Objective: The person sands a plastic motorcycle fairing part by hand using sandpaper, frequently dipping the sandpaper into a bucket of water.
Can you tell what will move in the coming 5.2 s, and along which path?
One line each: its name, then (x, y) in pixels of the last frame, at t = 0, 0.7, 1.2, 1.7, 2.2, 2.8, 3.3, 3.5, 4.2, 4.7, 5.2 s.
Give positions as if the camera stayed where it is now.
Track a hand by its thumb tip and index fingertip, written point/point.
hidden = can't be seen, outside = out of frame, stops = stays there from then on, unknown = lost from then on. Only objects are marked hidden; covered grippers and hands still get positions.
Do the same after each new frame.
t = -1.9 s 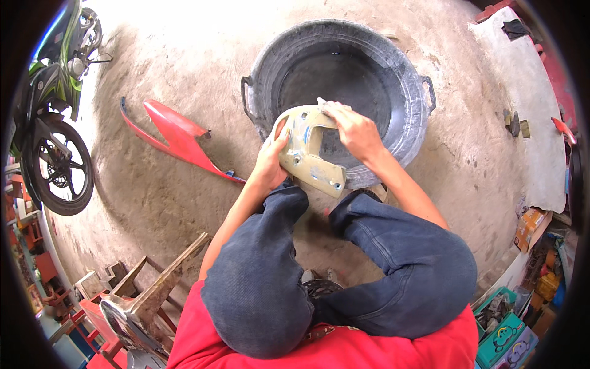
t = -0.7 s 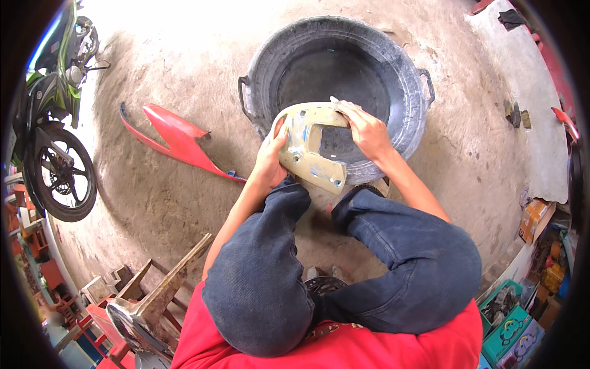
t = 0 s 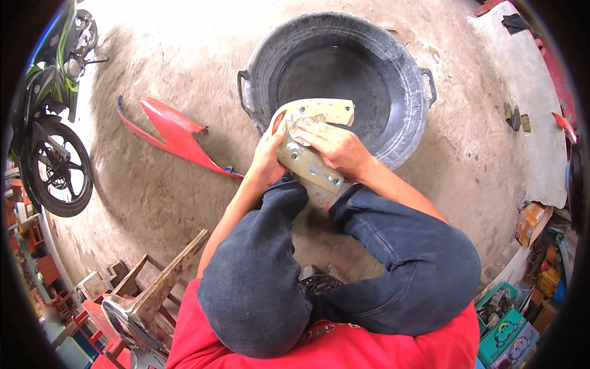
small gray sandpaper piece: (304, 127) (316, 118) (312, 123) (306, 100) (311, 97) (317, 95) (306, 126) (314, 122) (303, 149) (302, 166) (300, 118)
right hand: (323, 137)/(308, 126) (326, 131)/(311, 121) (325, 135)/(309, 124) (321, 120)/(309, 104) (326, 116)/(315, 102) (327, 113)/(319, 98) (318, 138)/(305, 128) (322, 137)/(311, 126) (319, 155)/(304, 146) (317, 174)/(301, 164) (320, 133)/(309, 122)

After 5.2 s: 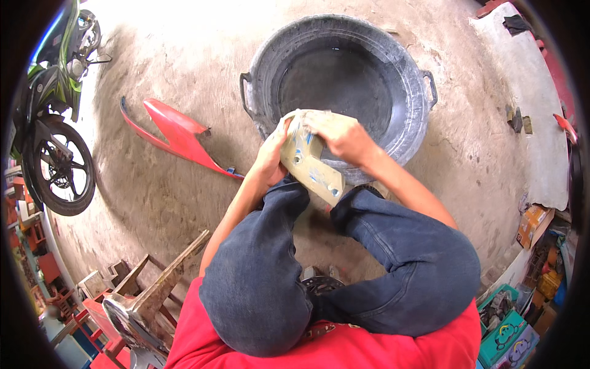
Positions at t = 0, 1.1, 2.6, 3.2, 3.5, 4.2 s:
beige plastic fairing part: (302, 148) (299, 146) (296, 146) (290, 145) stops
small gray sandpaper piece: (299, 120) (315, 121) (329, 109) (302, 135) (301, 134) (301, 164)
left hand: (285, 124)/(298, 114) (283, 126)/(293, 116) (282, 133)/(288, 119) stops
right hand: (318, 135)/(307, 124) (328, 137)/(315, 126) (336, 125)/(328, 112) (313, 151)/(302, 135) (312, 148)/(299, 135) (318, 174)/(300, 161)

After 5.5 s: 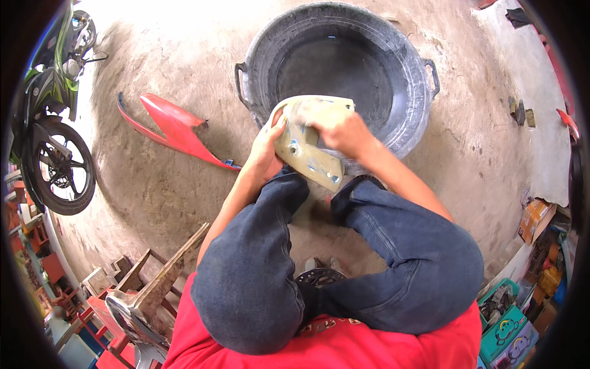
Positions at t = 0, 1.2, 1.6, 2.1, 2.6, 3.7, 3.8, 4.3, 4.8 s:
small gray sandpaper piece: (301, 113) (294, 122) (290, 128) (287, 136) (316, 113) (314, 105) (307, 135) (313, 113) (299, 144)
left hand: (286, 120)/(293, 105) (265, 111)/(291, 110) (270, 110)/(296, 112) (267, 114)/(291, 112) (291, 122)/(298, 111) (286, 121)/(293, 109) stops
right hand: (318, 123)/(306, 111) (308, 127)/(294, 109) (304, 136)/(291, 124) (298, 141)/(287, 129) (329, 129)/(315, 116) (328, 120)/(316, 105) (318, 146)/(302, 134) (326, 128)/(309, 113) (314, 151)/(295, 141)

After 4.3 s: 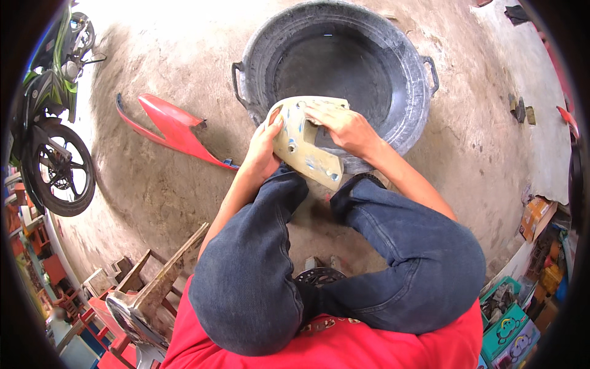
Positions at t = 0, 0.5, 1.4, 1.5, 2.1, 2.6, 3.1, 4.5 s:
beige plastic fairing part: (296, 137) (294, 128) (296, 108) (300, 120) (296, 130) (297, 132) (306, 130) (306, 134)
small gray sandpaper piece: (310, 111) (296, 142) (312, 88) (313, 111) (302, 120) (300, 124) (319, 101) (323, 113)
left hand: (282, 119)/(289, 107) (282, 121)/(289, 107) (277, 89)/(287, 71) (285, 103)/(293, 88) (289, 112)/(293, 97) (289, 115)/(294, 101) (291, 112)/(299, 102) (296, 113)/(306, 106)
right hand: (324, 126)/(306, 111) (312, 150)/(292, 139) (337, 97)/(305, 84) (331, 120)/(304, 109) (314, 132)/(298, 119) (312, 137)/(298, 124) (328, 116)/(315, 101) (335, 128)/(320, 116)

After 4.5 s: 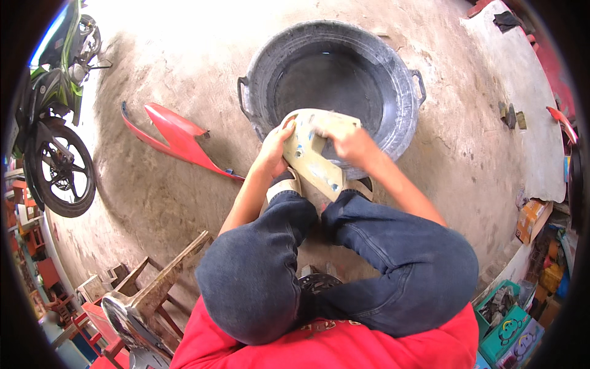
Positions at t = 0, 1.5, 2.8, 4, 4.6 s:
small gray sandpaper piece: (319, 124) (317, 136) (306, 149) stops
right hand: (330, 137)/(316, 126) (330, 143)/(315, 132) (323, 161)/(305, 153) stops

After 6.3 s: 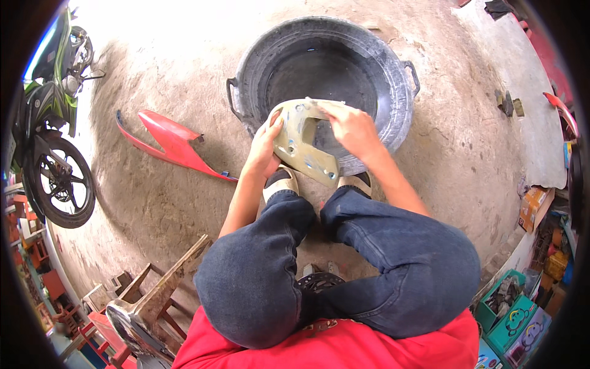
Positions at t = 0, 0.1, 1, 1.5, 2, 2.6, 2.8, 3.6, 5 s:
small gray sandpaper piece: (313, 104) (312, 108) (313, 100) (298, 149) (295, 167) (291, 159) (296, 143) (304, 125) (303, 123)
left hand: (277, 119)/(283, 108) (284, 121)/(289, 110) (287, 126)/(293, 115) (285, 123)/(294, 112) (289, 123)/(297, 115) (289, 126)/(296, 116) (289, 124)/(297, 114) (291, 125)/(300, 116) (273, 110)/(297, 113)
right hand: (336, 116)/(329, 108) (326, 118)/(317, 108) (322, 125)/(310, 108) (308, 161)/(294, 147) (310, 175)/(292, 166) (305, 166)/(287, 155) (309, 157)/(293, 145) (316, 141)/(300, 130) (314, 135)/(302, 120)

